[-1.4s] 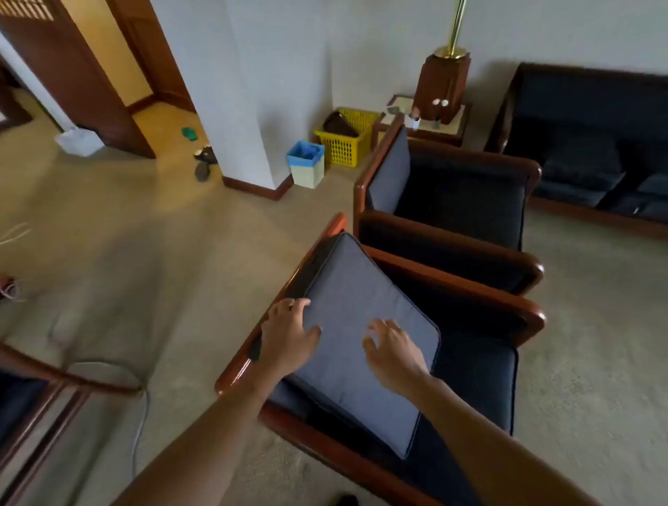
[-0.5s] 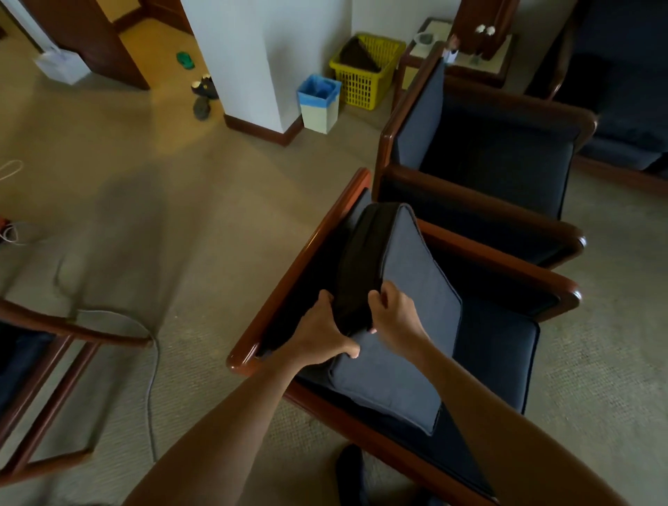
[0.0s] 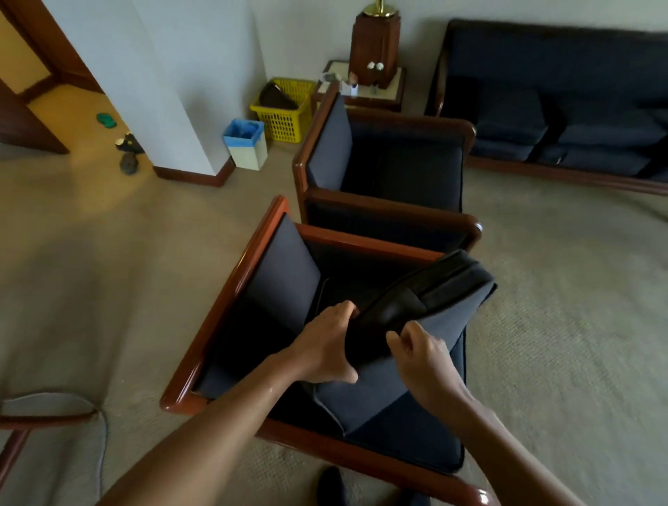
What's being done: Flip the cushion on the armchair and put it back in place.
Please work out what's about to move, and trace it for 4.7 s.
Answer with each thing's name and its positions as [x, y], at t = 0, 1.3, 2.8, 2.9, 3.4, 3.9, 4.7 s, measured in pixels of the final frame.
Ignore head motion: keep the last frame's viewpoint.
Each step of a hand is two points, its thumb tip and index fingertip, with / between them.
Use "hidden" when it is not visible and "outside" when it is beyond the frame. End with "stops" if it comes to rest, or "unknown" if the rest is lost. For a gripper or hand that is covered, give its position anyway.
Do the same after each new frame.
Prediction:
dark grey cushion: [391, 344] [424, 354] [429, 393] [433, 384] [448, 350] [396, 329] [303, 314]
left hand: [356, 375]/[356, 326] [436, 341]/[429, 301] [342, 350]/[335, 342] [349, 345]/[347, 337] [389, 379]/[373, 364] [374, 402]/[355, 400] [249, 376]/[243, 379]
right hand: [391, 332]/[407, 352] [473, 346]/[502, 301] [576, 394]/[573, 408] [584, 377]/[577, 391] [575, 269]/[572, 278] [463, 214]/[463, 217] [314, 197]/[317, 196]

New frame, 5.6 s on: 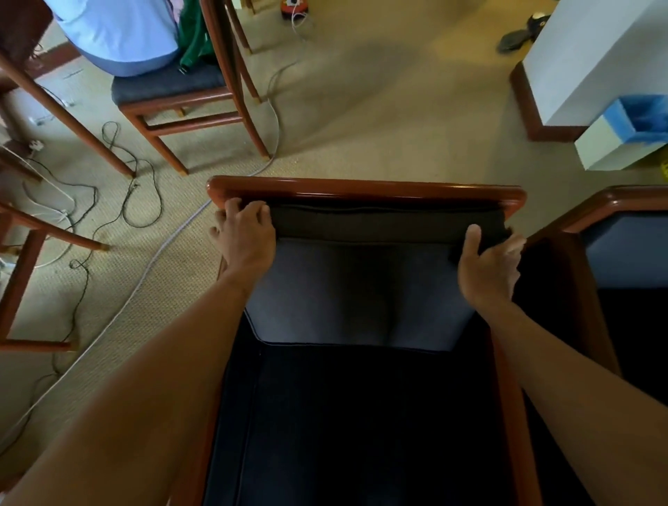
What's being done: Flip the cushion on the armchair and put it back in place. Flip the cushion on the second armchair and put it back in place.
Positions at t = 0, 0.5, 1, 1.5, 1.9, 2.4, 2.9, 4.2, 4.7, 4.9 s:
dark grey cushion: [365, 276] [340, 274] stops
dark grey cushion: [642, 355] [642, 355] [642, 355] [642, 355] [642, 355] outside outside outside outside outside
left hand: [262, 207]/[262, 206] [537, 383]/[524, 340] outside outside outside/[619, 333] outside/[620, 348] outside outside outside outside
right hand: [477, 226]/[511, 232] [635, 429]/[657, 395] outside outside outside outside outside outside outside outside

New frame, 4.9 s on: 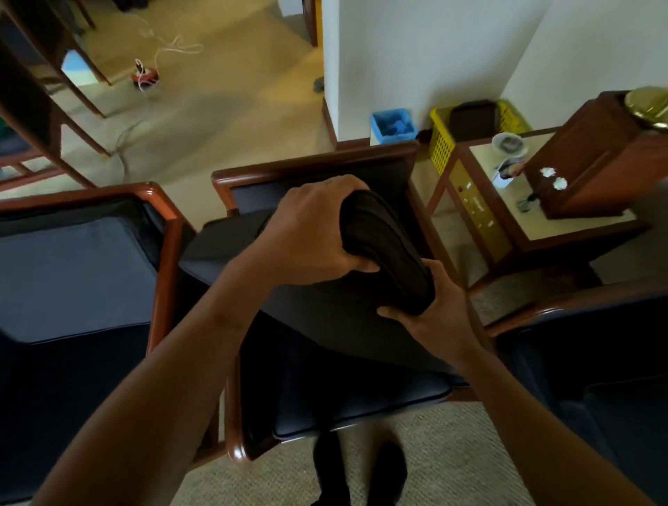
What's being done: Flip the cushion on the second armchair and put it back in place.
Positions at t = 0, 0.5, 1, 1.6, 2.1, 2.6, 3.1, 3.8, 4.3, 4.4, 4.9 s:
dark grey cushion: [344, 290] [336, 297] [337, 299] [358, 314] [379, 297] [325, 311] [336, 319] [350, 311] [341, 267] [339, 249] [332, 225]
left hand: [379, 266]/[369, 196] [398, 326]/[416, 250] [247, 243]/[250, 234] [275, 315]/[255, 261] [399, 277]/[361, 217] [455, 345]/[437, 288] [332, 292]/[319, 271] [243, 254]/[233, 265] [224, 226]/[213, 238] [221, 207]/[210, 216] [229, 170]/[223, 174]
right hand: [378, 315]/[408, 267] [408, 343]/[438, 277] [314, 309]/[337, 235] [314, 319]/[332, 255] [427, 320]/[456, 246] [437, 359]/[447, 306] [459, 320]/[476, 309] [455, 292]/[467, 289] [431, 195]/[442, 191] [426, 171]/[435, 168] [400, 135]/[408, 131]

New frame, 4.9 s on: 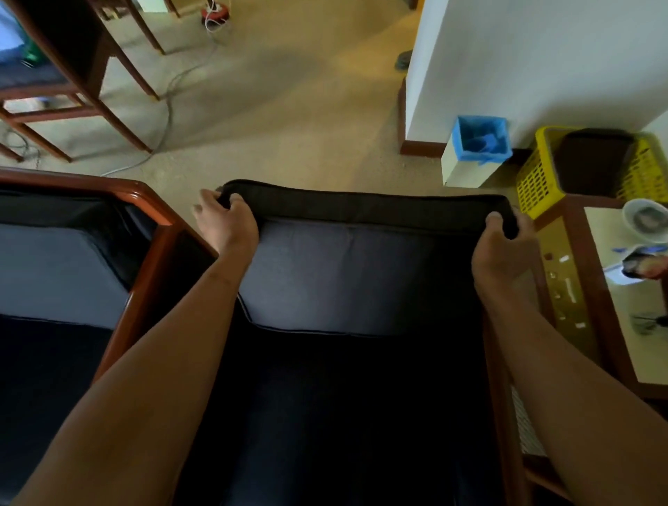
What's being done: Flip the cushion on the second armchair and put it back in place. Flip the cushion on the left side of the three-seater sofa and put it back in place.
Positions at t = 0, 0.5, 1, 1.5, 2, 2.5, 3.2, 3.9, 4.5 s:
dark grey cushion: [365, 263] [360, 284] [344, 268] [344, 268] [344, 268] [344, 268] [344, 268] hidden hidden
left hand: [230, 198]/[223, 201] [240, 229]/[232, 230] [344, 283]/[337, 250] outside outside outside outside outside outside
right hand: [503, 212]/[518, 203] [478, 242]/[492, 238] [472, 325]/[509, 301] outside outside outside outside unknown

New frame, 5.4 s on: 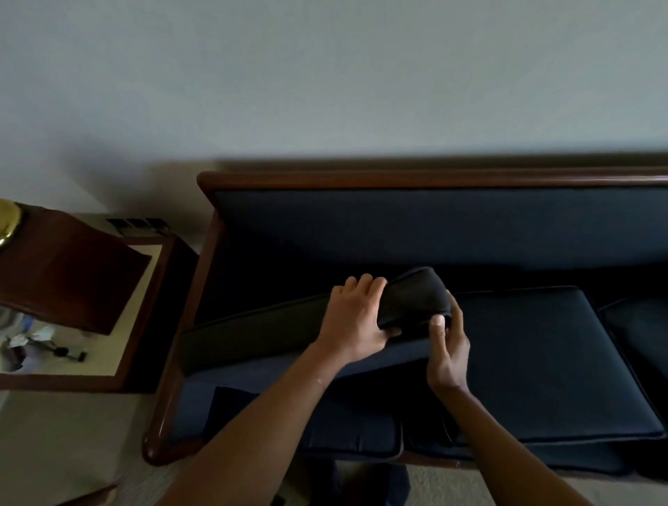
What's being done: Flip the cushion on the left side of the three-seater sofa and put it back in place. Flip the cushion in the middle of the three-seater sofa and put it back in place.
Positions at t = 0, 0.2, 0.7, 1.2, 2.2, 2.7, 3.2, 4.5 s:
dark grey cushion: [318, 334] [317, 329] [329, 327] [323, 308] [313, 241] [322, 243] [289, 236] [289, 236]
dark grey cushion: [548, 365] [548, 365] [548, 365] [548, 365] [548, 365] [548, 365] [548, 365] [508, 383]
left hand: [398, 331]/[380, 287] [391, 328]/[369, 277] [214, 325]/[199, 316] [190, 283]/[178, 281] [224, 184]/[212, 184] [250, 190]/[241, 187] [415, 290]/[406, 283] [433, 327]/[412, 333]
right hand: [440, 312]/[446, 291] [432, 300]/[438, 285] [427, 288]/[431, 273] [423, 255]/[423, 249] [384, 189]/[390, 192] [396, 198]/[404, 206] [525, 308]/[528, 298] [561, 302]/[595, 314]

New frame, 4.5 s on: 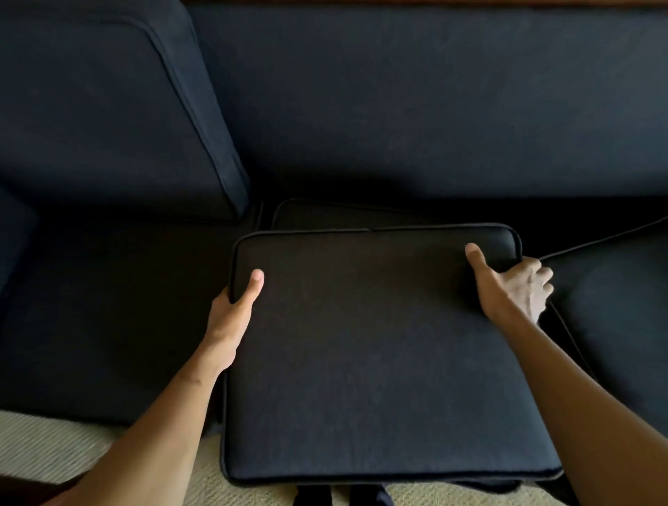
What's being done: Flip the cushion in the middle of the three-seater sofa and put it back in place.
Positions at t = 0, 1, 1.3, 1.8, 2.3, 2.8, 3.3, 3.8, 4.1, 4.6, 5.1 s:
dark grey cushion: [384, 353] [302, 353] [318, 351] [179, 334] [183, 296] [213, 290] [219, 317] [234, 289] [323, 284] [378, 266] [369, 237]
left hand: [259, 269]/[249, 276] outside/[51, 298] [75, 450]/[58, 318] unknown
right hand: [474, 243]/[528, 265] [383, 351]/[493, 265] [212, 453]/[237, 289] [186, 459]/[302, 209] [390, 435]/[483, 165] [40, 370]/[151, 46] [112, 428]/[249, 128] [432, 398]/[489, 254] [662, 367]/[610, 257] [656, 231]/[660, 210] [647, 167]/[636, 163]

